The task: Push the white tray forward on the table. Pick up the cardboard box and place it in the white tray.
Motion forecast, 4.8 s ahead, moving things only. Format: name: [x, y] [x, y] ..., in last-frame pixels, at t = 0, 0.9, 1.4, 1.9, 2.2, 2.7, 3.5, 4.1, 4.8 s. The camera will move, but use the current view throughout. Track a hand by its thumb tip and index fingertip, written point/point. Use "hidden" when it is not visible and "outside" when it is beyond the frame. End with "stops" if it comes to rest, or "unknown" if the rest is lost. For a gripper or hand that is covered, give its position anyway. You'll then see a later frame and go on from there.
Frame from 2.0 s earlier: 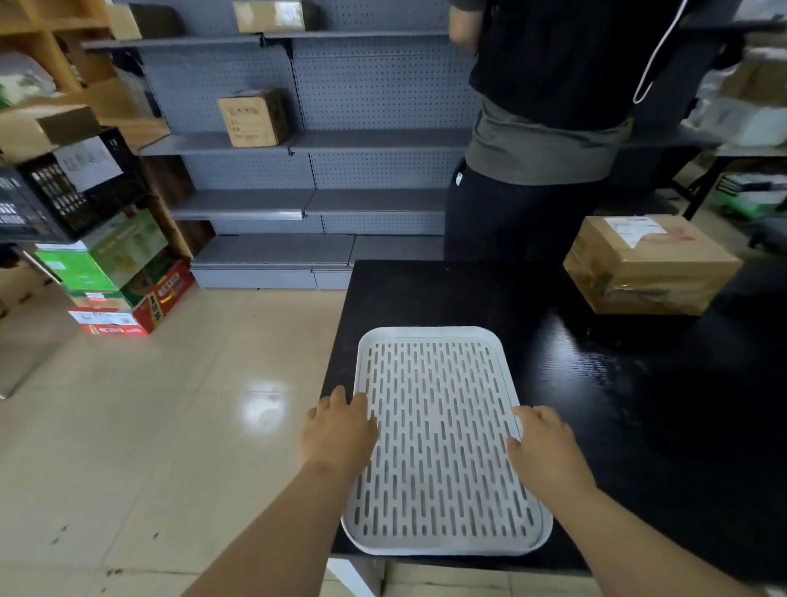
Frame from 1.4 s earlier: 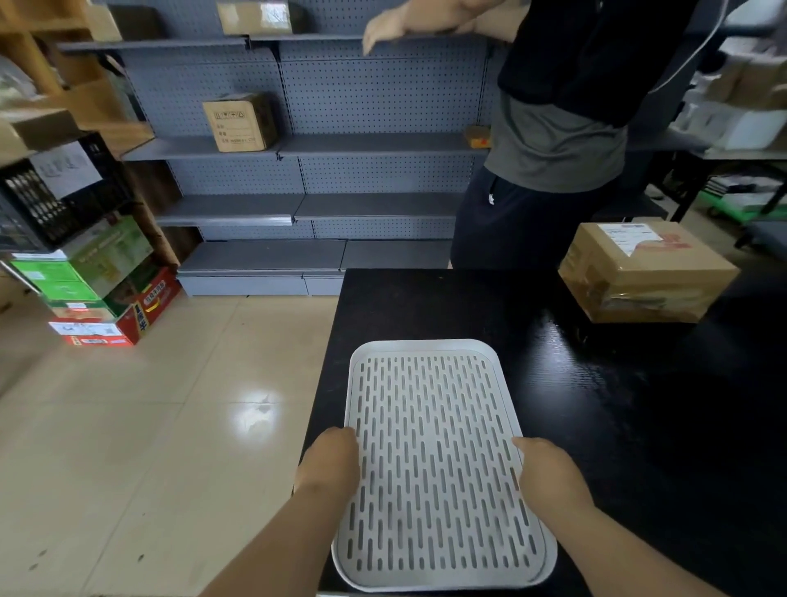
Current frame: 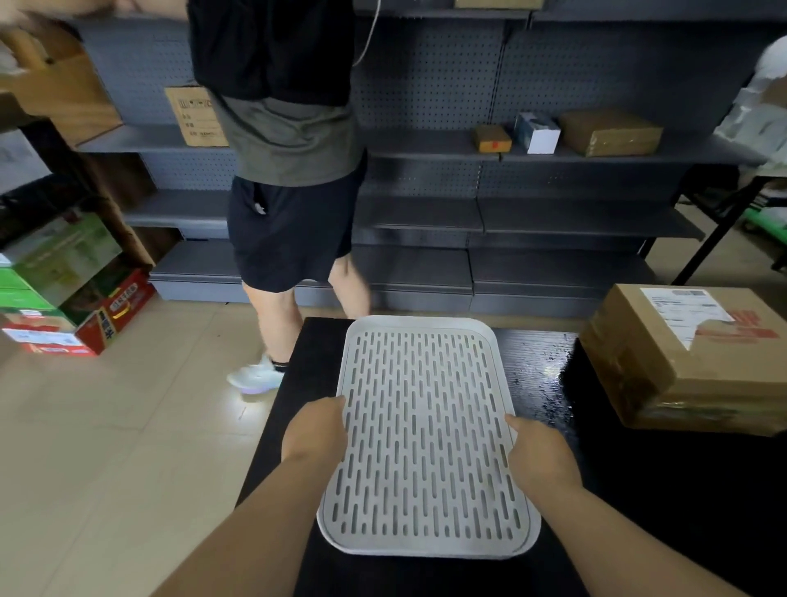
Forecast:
white slotted tray: [425, 427] [418, 411] stops
left hand: [342, 407]/[347, 414] [357, 414]/[346, 393] outside/[350, 533] outside unknown
right hand: [522, 430]/[507, 427] [495, 431]/[492, 407] outside/[541, 547] outside unknown

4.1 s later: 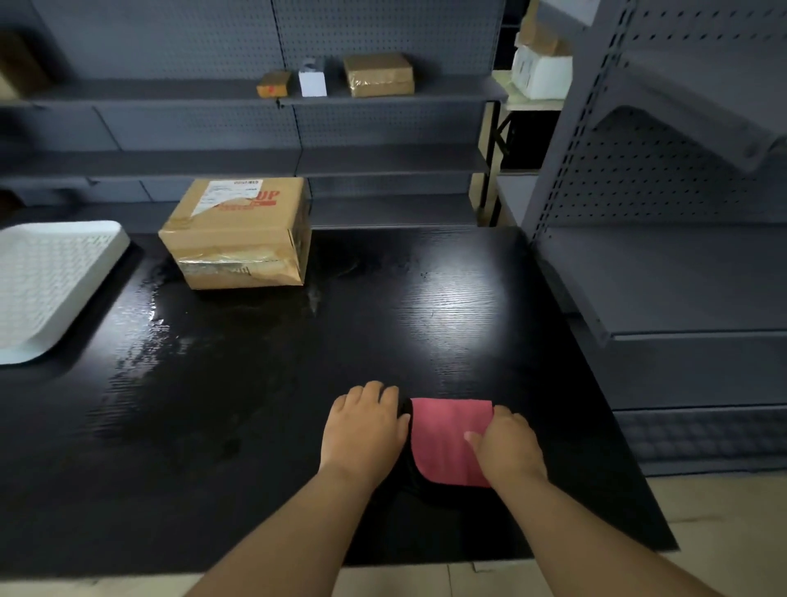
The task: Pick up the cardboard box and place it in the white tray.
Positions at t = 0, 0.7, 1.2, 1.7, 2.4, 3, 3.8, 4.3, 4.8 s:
cardboard box with label and red print: [239, 233] [239, 233] [239, 233] [239, 233] [241, 228] [217, 215] [49, 264] outside outside
pink cloth with black trim: [453, 441] [456, 440] [461, 425] stops
left hand: [407, 406]/[395, 376] [346, 389]/[333, 358] [314, 363]/[302, 336] [183, 269]/[176, 263] [202, 207]/[196, 207] [156, 189]/[129, 167] outside outside outside
right hand: [469, 427]/[491, 416] [491, 414]/[487, 412] [446, 376]/[440, 365] [277, 253]/[288, 228] [267, 208]/[285, 200] [254, 207]/[280, 179] [97, 223]/[151, 159] outside outside

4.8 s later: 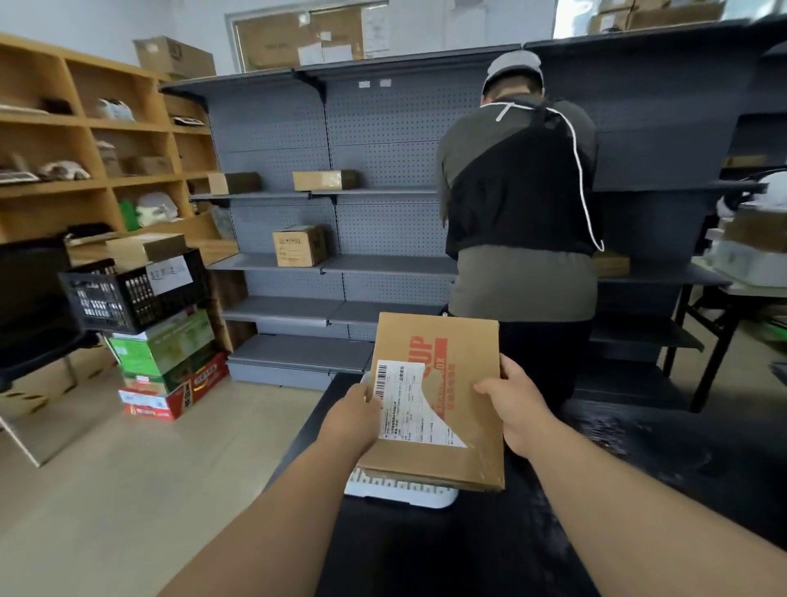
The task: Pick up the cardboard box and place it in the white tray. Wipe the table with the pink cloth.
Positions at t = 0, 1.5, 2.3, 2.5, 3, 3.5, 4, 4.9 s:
cardboard box with label and red print: [434, 400] [405, 403] [390, 395] stops
left hand: [370, 394]/[373, 391] [361, 376]/[362, 375] [505, 363]/[494, 350] [588, 394]/[567, 378] [714, 497]/[673, 465] outside outside outside
right hand: [475, 382]/[480, 352] [434, 382]/[438, 373] [570, 386]/[572, 364] [662, 414]/[658, 387] outside outside outside outside

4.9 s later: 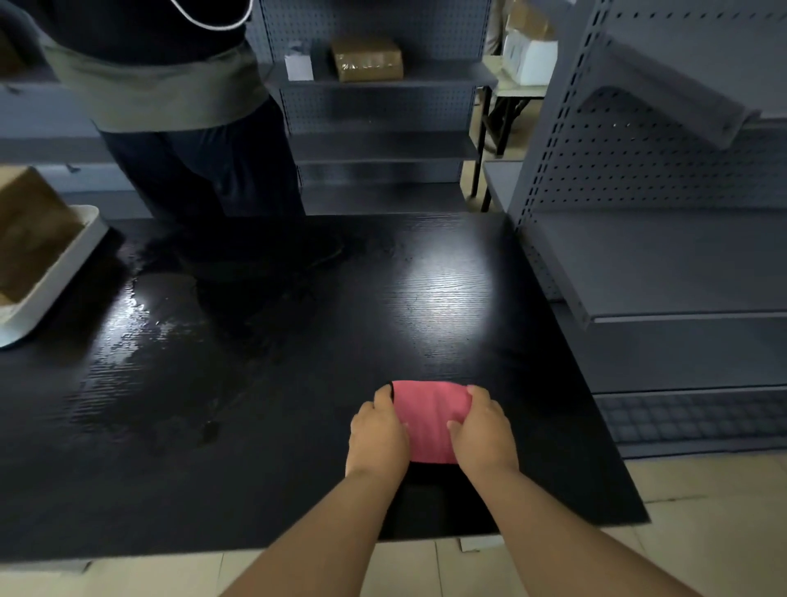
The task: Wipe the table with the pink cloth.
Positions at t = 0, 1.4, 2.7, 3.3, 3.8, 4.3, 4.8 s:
pink cloth with black trim: [430, 421] [158, 311] [249, 302] [173, 294] [235, 244] [323, 285] [312, 254]
left hand: [401, 419]/[386, 383] [75, 298]/[83, 286] [97, 292]/[112, 285] [118, 262]/[128, 253] [124, 264]/[136, 254] [149, 252]/[161, 242] [107, 268]/[116, 260]
right hand: [452, 417]/[467, 385] [182, 277]/[179, 263] [200, 301]/[225, 281] [131, 305]/[137, 285] [199, 242]/[212, 226] [281, 271]/[305, 258] [271, 245]/[292, 230]

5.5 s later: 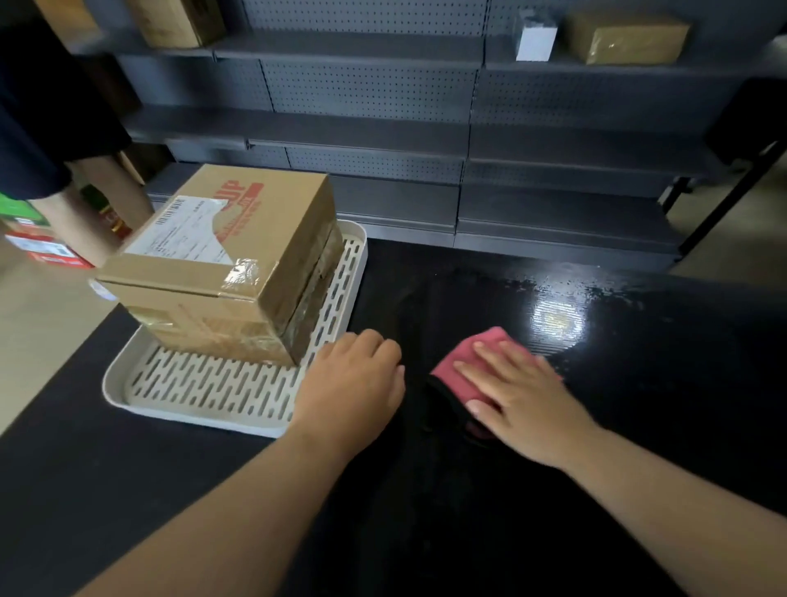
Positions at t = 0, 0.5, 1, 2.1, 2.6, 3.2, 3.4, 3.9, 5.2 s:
pink cloth with black trim: [489, 375] [477, 391] [638, 423] outside [689, 580] [485, 361] [437, 378] [501, 573] [481, 482]
left hand: [405, 360]/[398, 353] [331, 494]/[330, 452] [357, 481]/[352, 428] [360, 485]/[344, 428] [356, 488]/[344, 427] [363, 496]/[353, 428] [364, 497]/[354, 429] [363, 502]/[355, 430] [351, 482]/[364, 432]
right hand: [470, 401]/[455, 357] [438, 394]/[448, 355] [595, 408]/[615, 379] [702, 596]/[702, 528] [635, 589]/[632, 523] [443, 351]/[462, 318] [404, 387]/[409, 345] outside/[466, 563] [432, 486]/[444, 429]

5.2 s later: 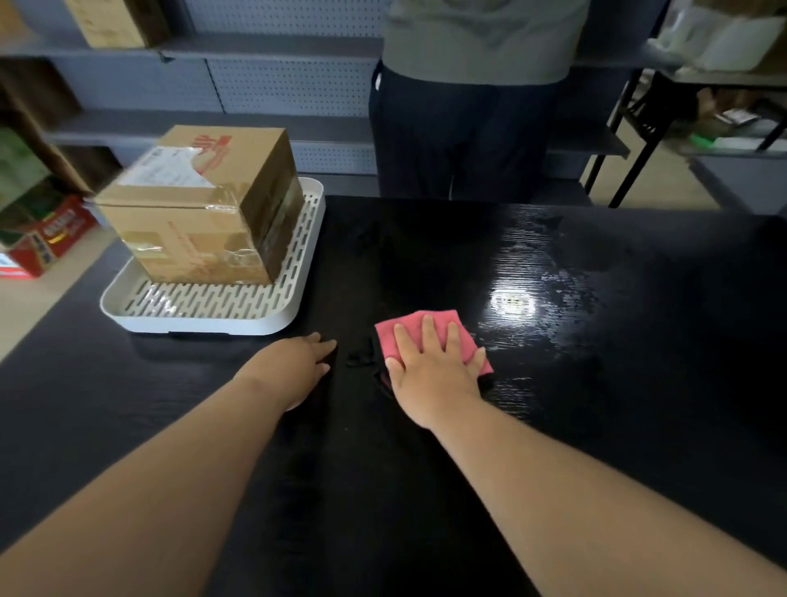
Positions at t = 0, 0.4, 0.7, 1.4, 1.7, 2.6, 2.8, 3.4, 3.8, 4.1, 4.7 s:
pink cloth with black trim: [429, 348] [399, 349] [404, 419] [394, 263] [391, 240] [606, 299] [563, 343] [566, 284] [540, 227] [475, 222] [550, 311]
left hand: [327, 358]/[335, 329] [318, 358]/[336, 327] [317, 358]/[338, 329] [358, 342]/[346, 307] [376, 327]/[372, 286] [385, 334]/[379, 294] [415, 338]/[400, 299] [442, 330]/[421, 292] [433, 336]/[416, 298] [434, 337]/[417, 299] [434, 327]/[413, 295]
right hand: [392, 353]/[398, 317] [363, 364]/[366, 324] [385, 436]/[384, 427] [362, 266]/[369, 240] [362, 245]/[368, 224] [569, 293]/[586, 277] [524, 337]/[540, 311] [538, 279]/[543, 256] [510, 222]/[519, 207] [456, 225]/[455, 209] [516, 308]/[524, 284]

